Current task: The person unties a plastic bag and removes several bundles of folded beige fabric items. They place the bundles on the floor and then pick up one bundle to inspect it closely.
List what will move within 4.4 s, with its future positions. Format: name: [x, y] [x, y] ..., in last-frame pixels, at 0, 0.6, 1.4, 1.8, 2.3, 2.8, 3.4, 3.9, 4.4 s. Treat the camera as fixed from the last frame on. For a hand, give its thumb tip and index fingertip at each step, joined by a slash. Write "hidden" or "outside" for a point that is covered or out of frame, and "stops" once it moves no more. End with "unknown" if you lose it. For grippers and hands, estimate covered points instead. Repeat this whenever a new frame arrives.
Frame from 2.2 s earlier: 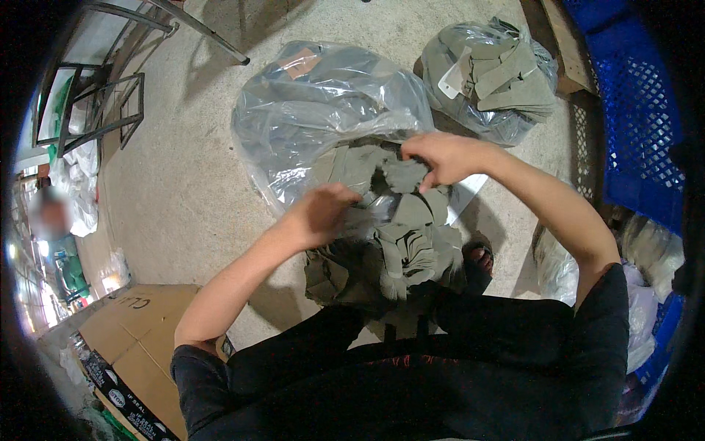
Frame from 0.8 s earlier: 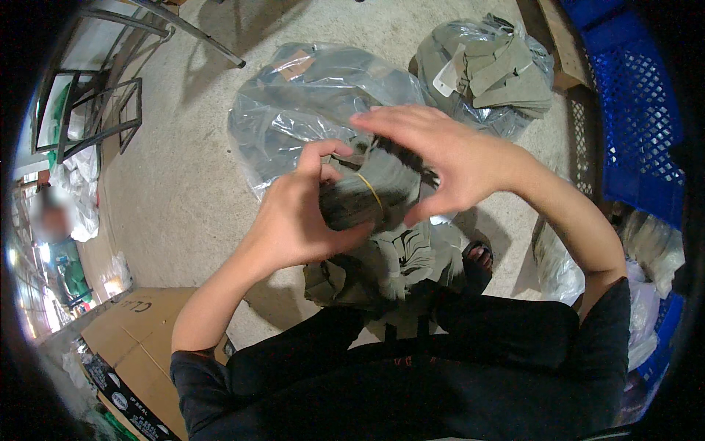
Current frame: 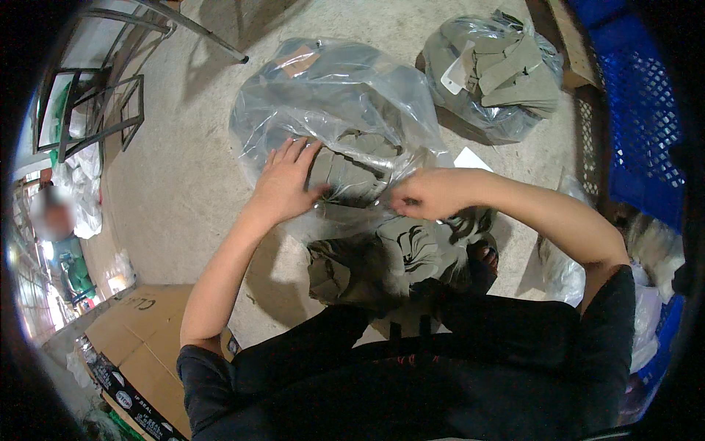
bundle of curved beige fabric pieces: [347, 176] [349, 170] [344, 174] [327, 198] [335, 200] [433, 216] [437, 212] stops
stacked bundle of beige fabric: hidden hidden hidden hidden hidden [359, 158] [359, 158] [383, 166] [426, 157]
left hand: [321, 182]/[319, 142] [327, 192]/[310, 157] [401, 260]/[414, 226] [309, 215]/[307, 204] [299, 258]/[291, 253] [323, 216]/[332, 196] [319, 237]/[326, 205] [327, 194]/[308, 162] [289, 158]/[276, 133]
right hand: [404, 215]/[400, 211] [364, 130]/[349, 117] [386, 159]/[372, 146] [347, 172]/[313, 167] [363, 184]/[352, 178] [465, 197]/[434, 176] [383, 198]/[392, 203] [414, 174]/[383, 146] [456, 165]/[446, 146]

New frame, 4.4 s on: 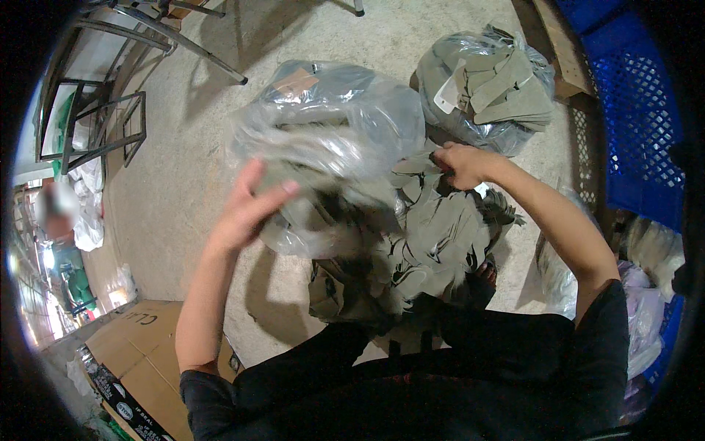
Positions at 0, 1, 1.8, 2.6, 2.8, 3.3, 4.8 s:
large clear plastic bag: [328, 138] [321, 145] [322, 145] [315, 137] [316, 136] [308, 128] [320, 126]
stacked bundle of beige fabric: [421, 176] [428, 158] stops
thick bundle of beige fabric: hidden hidden [348, 206] [358, 177] [326, 163] [346, 213] [323, 227]
left hand: [287, 182]/[275, 156] [287, 197]/[261, 170] [335, 211]/[331, 197] [352, 189]/[341, 161] [321, 200]/[311, 167] [351, 250]/[352, 224] [273, 168]/[263, 159]
right hand: [452, 183]/[441, 164] [391, 242]/[380, 224] [421, 278]/[413, 269] [372, 205]/[376, 201] [393, 159]/[389, 148] [347, 127]/[339, 112] [334, 220]/[315, 205]

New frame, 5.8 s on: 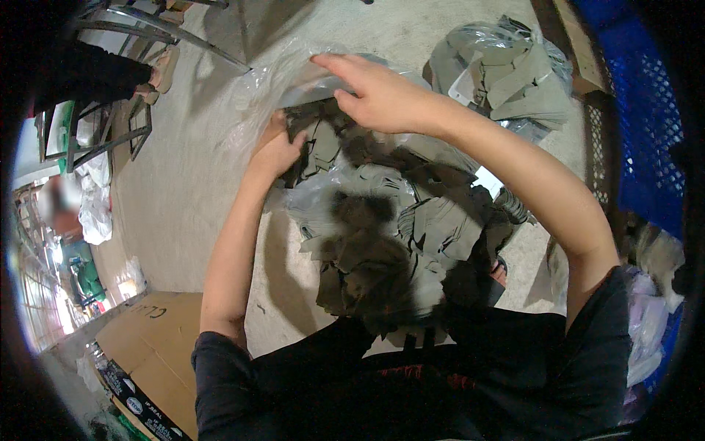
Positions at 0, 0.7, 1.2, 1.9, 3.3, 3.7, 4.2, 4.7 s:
large clear plastic bag: [297, 94] [320, 96] [322, 81] [320, 93] [333, 107] [338, 102] [341, 98] [339, 110]
left hand: [302, 131]/[288, 113] [309, 135]/[300, 119] [292, 78]/[273, 57] [296, 114]/[287, 96] [292, 130]/[283, 128] [318, 115]/[308, 100] [356, 125]/[350, 108] [355, 125]/[345, 100]
right hand: [339, 92]/[315, 57] [345, 111]/[332, 98] [361, 112]/[355, 97] [358, 138]/[367, 124] [373, 170]/[373, 158] [372, 172]/[374, 158] [369, 167]/[371, 153] [390, 175]/[375, 144]

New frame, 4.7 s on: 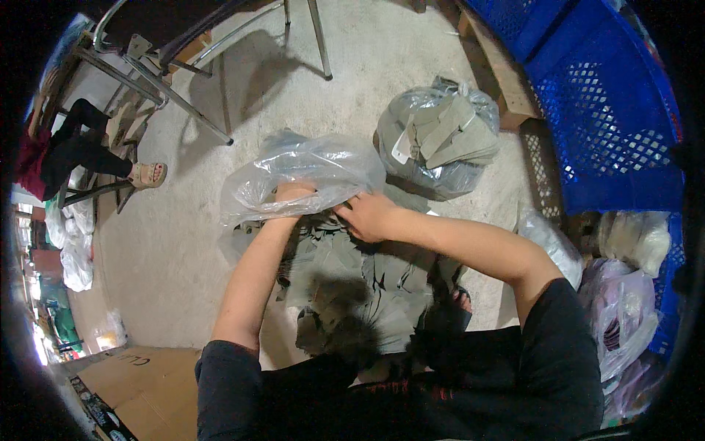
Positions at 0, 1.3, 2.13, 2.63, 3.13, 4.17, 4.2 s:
large clear plastic bag: [305, 176] [292, 183] stops
string-tied bundle of long beige fabric pieces: [453, 133] [443, 132] outside outside outside outside outside
brown cardboard tag: hidden hidden outside outside [202, 34] [161, 74] [159, 73]
left hand: [319, 189]/[310, 168] [313, 290]/[308, 285] outside outside outside unknown
right hand: [351, 228]/[336, 204] [459, 138]/[480, 122] outside outside outside unknown

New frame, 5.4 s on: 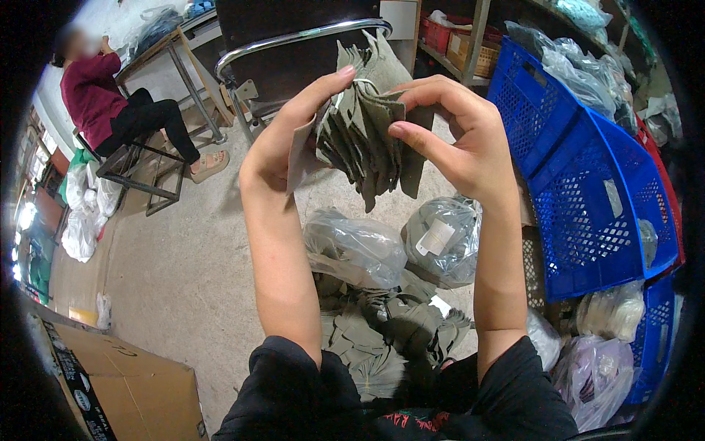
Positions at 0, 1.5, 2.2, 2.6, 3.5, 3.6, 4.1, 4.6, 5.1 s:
string-tied bundle of long beige fabric pieces: [370, 121] [368, 125] [375, 125] [372, 123] [371, 124] [377, 125] [381, 124] [378, 127] [385, 123]
brown cardboard tag: [302, 154] [305, 150] [306, 149] [308, 147] [308, 147] [307, 147] [309, 146] [309, 147] [319, 152]
left hand: [342, 68]/[367, 86] [338, 53]/[373, 75] [340, 54]/[371, 80] [340, 54]/[370, 75] [348, 58]/[373, 84] [346, 56]/[373, 80] [348, 65]/[364, 91] [344, 71]/[362, 91] [362, 68]/[362, 79]
right hand: [395, 131]/[403, 108] [385, 128]/[395, 97] [396, 112]/[402, 91] [382, 119]/[396, 89] [393, 120]/[399, 88] [397, 114]/[400, 85] [374, 131]/[394, 97] [380, 122]/[395, 98] [387, 120]/[403, 96]

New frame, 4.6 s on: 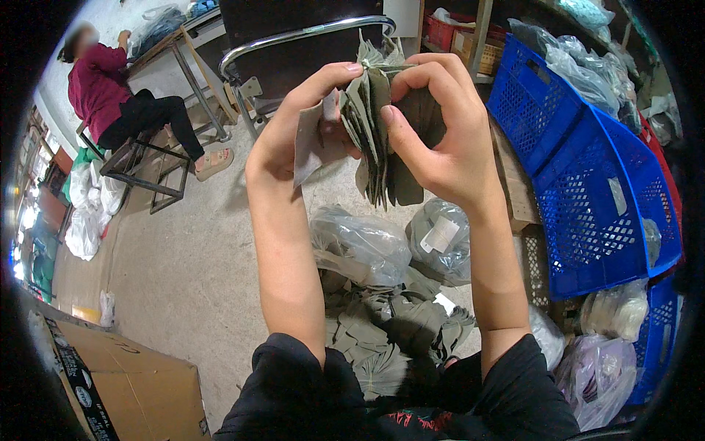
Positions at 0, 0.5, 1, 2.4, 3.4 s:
large clear plastic bag: [360, 247] [360, 247] [360, 247] [360, 247] [328, 254]
string-tied bundle of long beige fabric pieces: [383, 121] [390, 117] [393, 122] [391, 128] [349, 261]
brown cardboard tag: [314, 141] [324, 146] [325, 146] [333, 144] hidden
left hand: [349, 65]/[367, 85] [367, 62]/[366, 74] [377, 59]/[373, 73] [355, 57]/[369, 67] [320, 226]/[341, 207]
right hand: [385, 116]/[400, 91] [392, 114]/[408, 90] [393, 117]/[413, 90] [376, 119]/[406, 78] [356, 247]/[353, 240]

